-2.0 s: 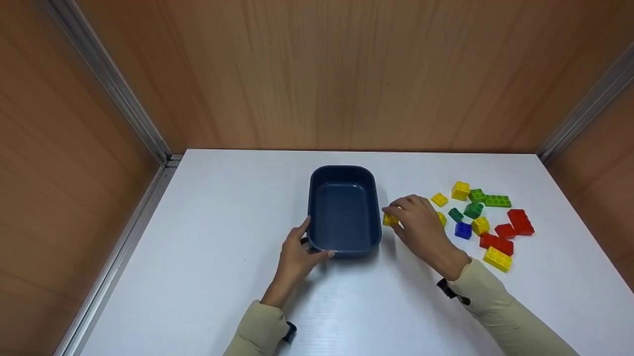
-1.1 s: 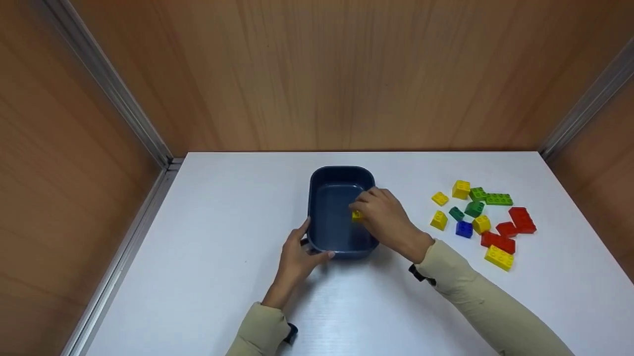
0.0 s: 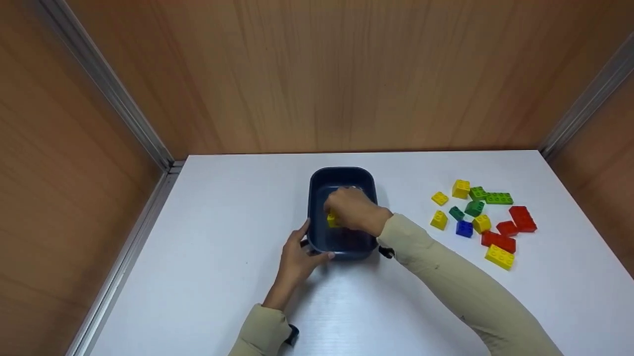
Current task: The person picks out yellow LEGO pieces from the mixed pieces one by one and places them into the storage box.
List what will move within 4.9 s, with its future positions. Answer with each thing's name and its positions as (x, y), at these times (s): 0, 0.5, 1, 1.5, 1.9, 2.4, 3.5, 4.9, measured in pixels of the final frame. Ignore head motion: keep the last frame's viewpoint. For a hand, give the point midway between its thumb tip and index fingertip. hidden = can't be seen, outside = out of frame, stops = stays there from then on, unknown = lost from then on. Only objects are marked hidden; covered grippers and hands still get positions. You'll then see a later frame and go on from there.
yellow square LEGO brick: (333, 220) (331, 226) (327, 234) stops
right hand: (325, 217) (324, 223) (320, 230) (322, 233) (326, 226) (346, 216) (410, 212) (433, 221)

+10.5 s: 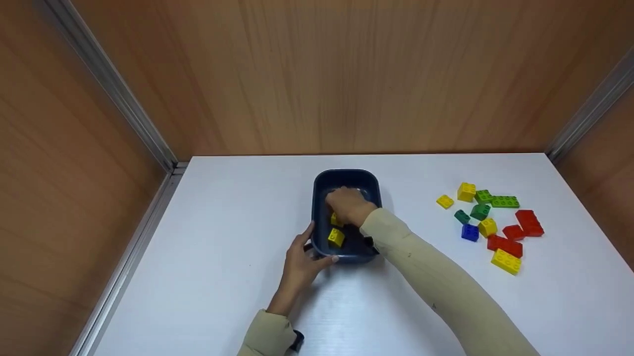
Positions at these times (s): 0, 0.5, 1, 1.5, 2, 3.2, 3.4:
right hand: (330, 215) (330, 215) (336, 212) (356, 204) (387, 197) (427, 203) (430, 204)

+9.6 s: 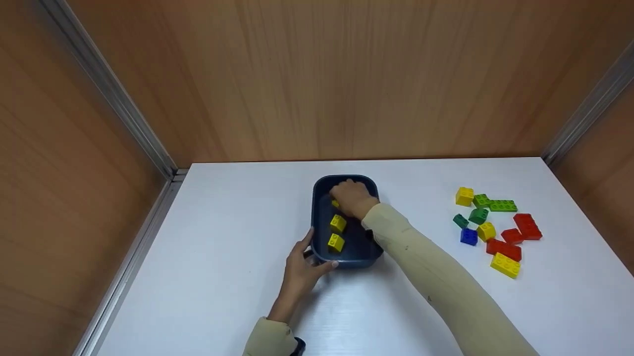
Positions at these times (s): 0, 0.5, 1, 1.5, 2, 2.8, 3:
right hand: (329, 202) (333, 208) (336, 209) (337, 204) (346, 201) (383, 191) (396, 190)

